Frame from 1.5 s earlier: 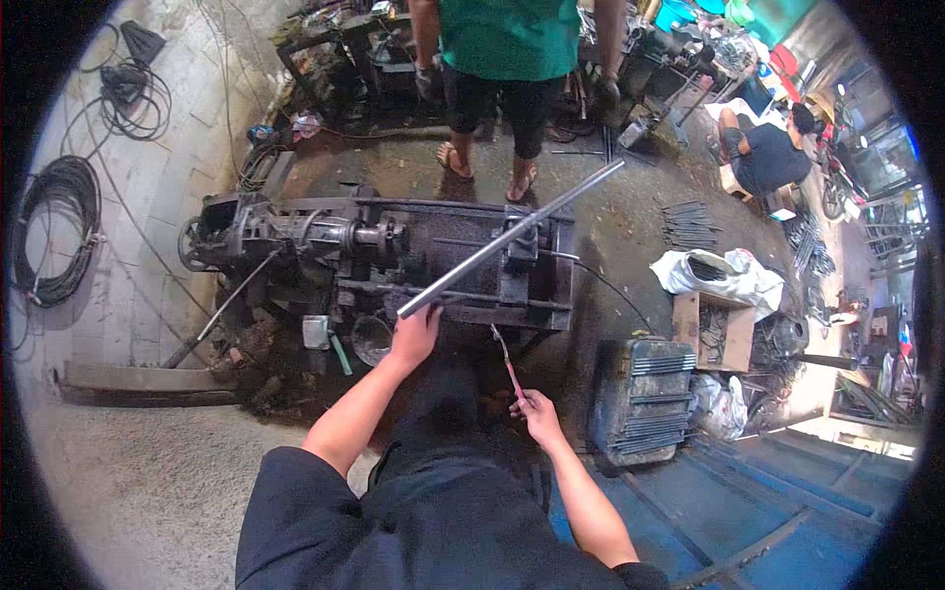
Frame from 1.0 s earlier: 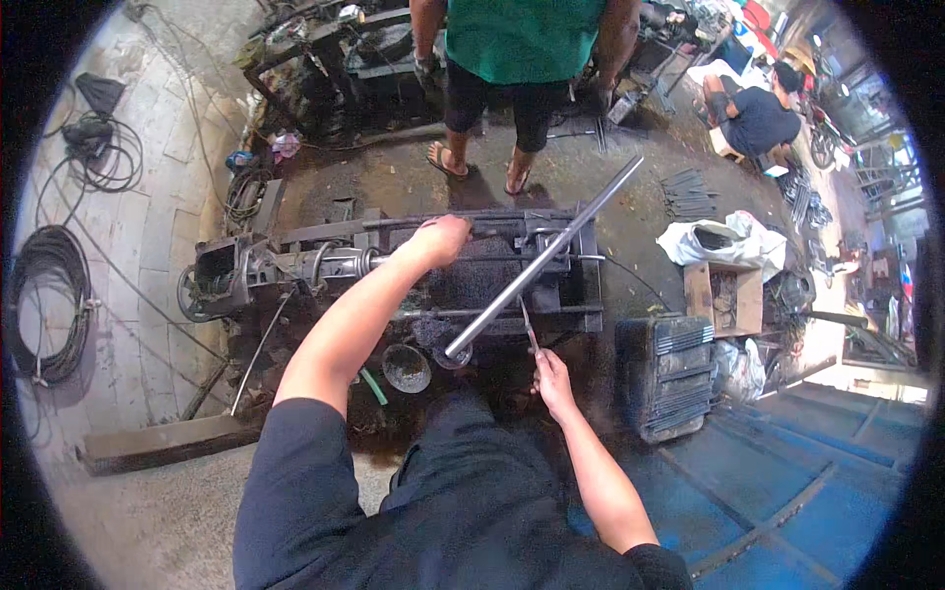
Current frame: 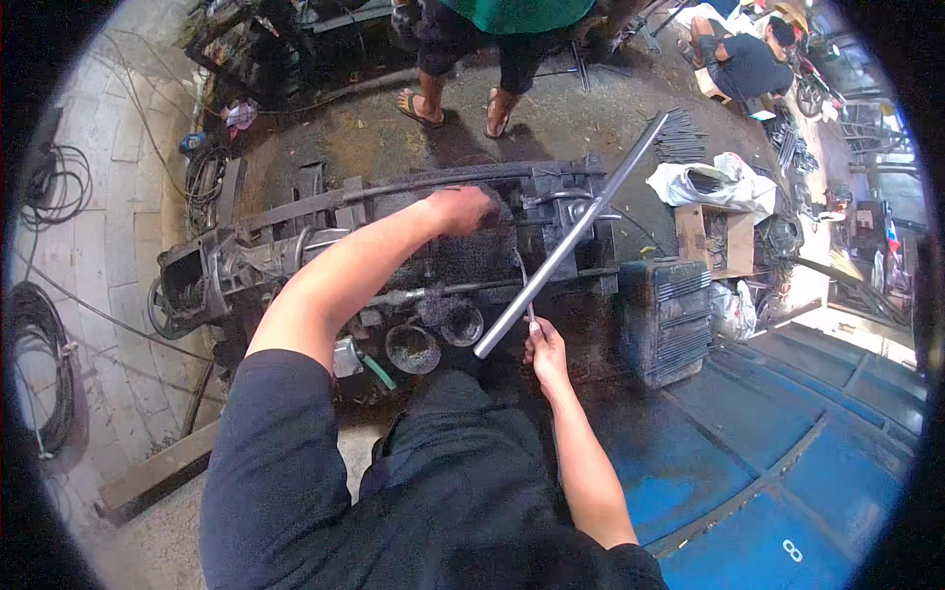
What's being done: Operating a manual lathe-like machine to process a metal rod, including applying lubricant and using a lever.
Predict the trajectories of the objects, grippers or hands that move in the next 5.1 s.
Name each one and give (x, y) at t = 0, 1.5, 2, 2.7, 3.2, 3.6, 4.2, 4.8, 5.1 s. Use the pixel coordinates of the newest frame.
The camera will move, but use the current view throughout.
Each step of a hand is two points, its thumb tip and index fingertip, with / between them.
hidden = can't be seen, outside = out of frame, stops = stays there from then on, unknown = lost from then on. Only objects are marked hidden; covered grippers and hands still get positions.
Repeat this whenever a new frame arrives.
pink-handled brush: (527, 295) (510, 254) (508, 252) (509, 251) (504, 249) (495, 265) (510, 275) (480, 246) (493, 250)
short dark metal rod: hidden hidden hidden hidden hidden (478, 222) (488, 220) (444, 274) (457, 317)
left hand: (471, 220)/(478, 217) (469, 223)/(475, 214) (470, 222)/(476, 214) (471, 221)/(475, 213) (470, 222)/(475, 213) (469, 223)/(473, 214) (472, 223)/(471, 215) (437, 288)/(437, 276) (450, 331)/(453, 323)
right hand: (533, 323)/(524, 322) (518, 283)/(511, 290) (518, 279)/(511, 291) (519, 278)/(512, 292) (516, 274)/(511, 288) (505, 291)/(503, 290) (512, 285)/(510, 294) (499, 267)/(501, 276) (512, 268)/(514, 275)

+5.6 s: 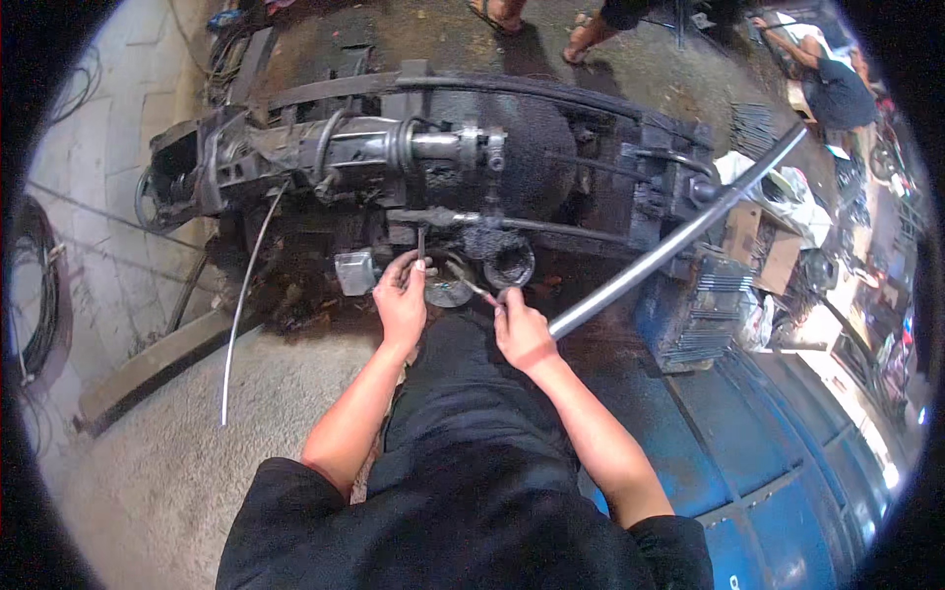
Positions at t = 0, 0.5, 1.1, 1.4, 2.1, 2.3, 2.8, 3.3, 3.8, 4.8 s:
pink-handled brush: (474, 288) (465, 293) (469, 309) (529, 284) (565, 183) (569, 185) (578, 207) (580, 203) (570, 193) (570, 188)
short dark metal rod: (421, 245) (419, 280) (435, 270) (470, 206) (503, 222) (507, 222) (516, 228) (515, 232) (520, 238) (517, 246)
left hand: (421, 265)/(421, 254) (417, 290)/(413, 285) (429, 288)/(428, 279) (462, 230)/(456, 218) (501, 233)/(494, 229) (505, 234)/(498, 230) (515, 243)/(509, 239) (512, 246)/(507, 241) (517, 250)/(509, 246) (514, 256)/(507, 253)
right hand: (501, 309)/(505, 299) (481, 308)/(487, 303) (479, 320)/(487, 314) (535, 303)/(534, 299) (573, 217)/(569, 216) (570, 217)/(566, 216) (580, 241)/(578, 237) (585, 237)/(582, 235) (581, 224)/(578, 219) (583, 222)/(584, 216)

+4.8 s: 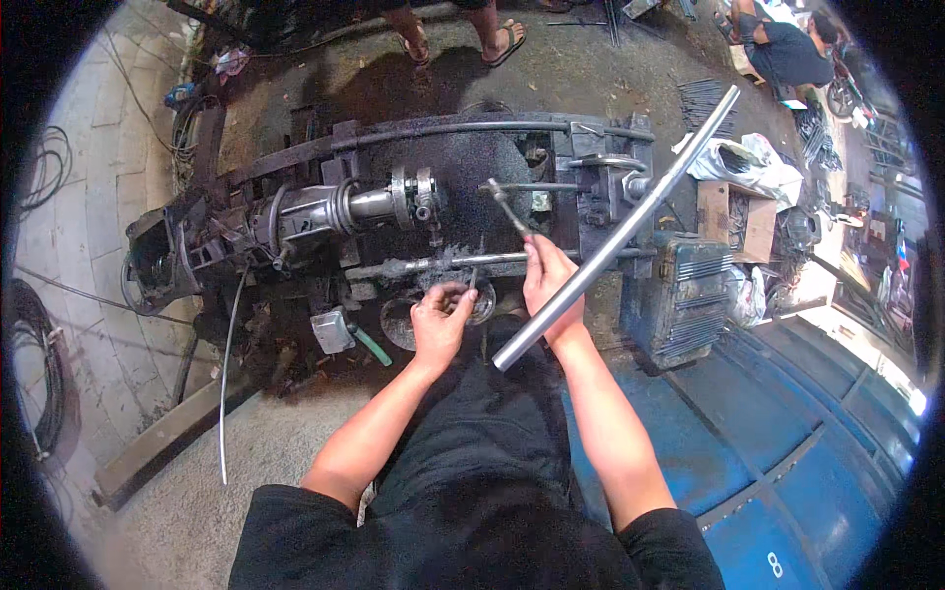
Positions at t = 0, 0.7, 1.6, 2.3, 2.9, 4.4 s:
pink-handled brush: (511, 214) (530, 210) (533, 222) (547, 285) (551, 294) (603, 265)
short dark metal rod: (472, 280) (483, 284) (481, 287) (500, 182) (508, 180) (567, 269)
left hand: (471, 291)/(466, 289) (482, 295)/(475, 293) (479, 298)/(473, 290) (494, 181)/(490, 169) (502, 185)/(496, 172) (572, 275)/(563, 280)
right hand: (529, 246)/(532, 239) (541, 243)/(539, 242) (547, 259)/(543, 258) (556, 314)/(552, 312) (559, 318)/(556, 312) (599, 298)/(606, 280)

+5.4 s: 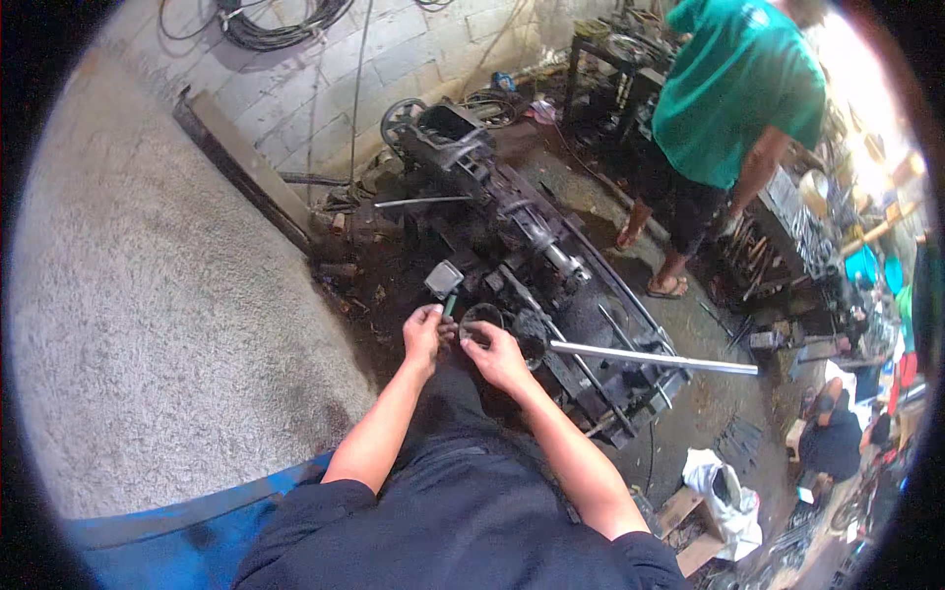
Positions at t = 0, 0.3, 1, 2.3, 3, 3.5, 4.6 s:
long thin metal lever rod: (421, 201) (421, 201) (437, 183) (422, 157) (449, 137) (450, 89) (432, 222)
metal pulley wheel: (403, 122) (403, 122) (403, 122) (410, 115) (410, 116) (416, 118) (396, 102)
left hand: (438, 305)/(443, 308) (436, 222)/(432, 214) (414, 186)/(424, 165) (423, 124)/(431, 106) (425, 125)/(435, 108) (429, 127)/(440, 116) (410, 135)/(412, 137)
right hand: (465, 342)/(468, 326) (448, 226)/(444, 226) (444, 168)/(439, 167) (424, 149)/(427, 157) (447, 144)/(451, 146) (433, 97)/(437, 101) (426, 215)/(430, 220)

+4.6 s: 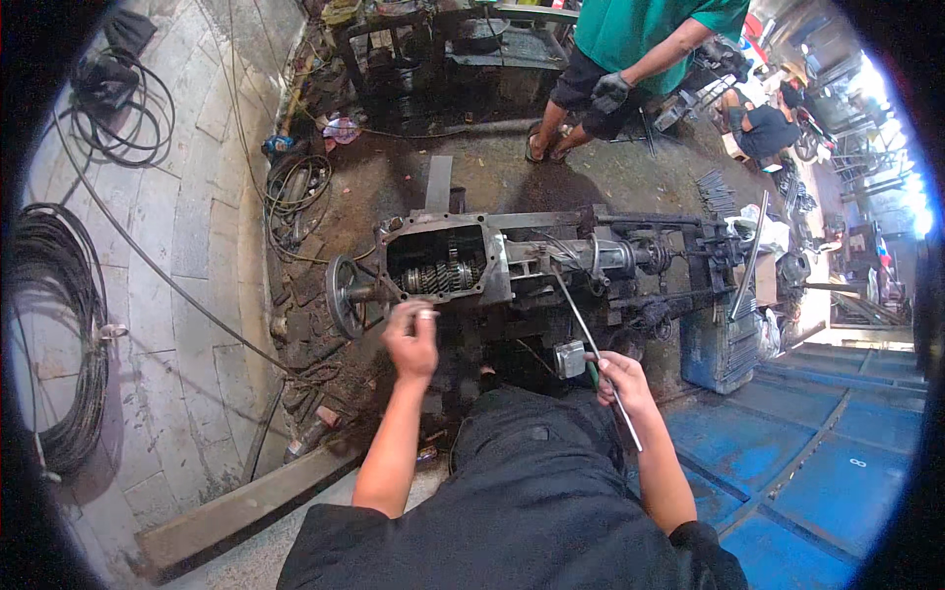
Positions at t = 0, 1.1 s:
long thin metal lever rod: (596, 355) (564, 354)
left hand: (425, 312)/(427, 310) (383, 296)/(365, 271)
right hand: (602, 360)/(587, 356) (557, 338)/(547, 324)

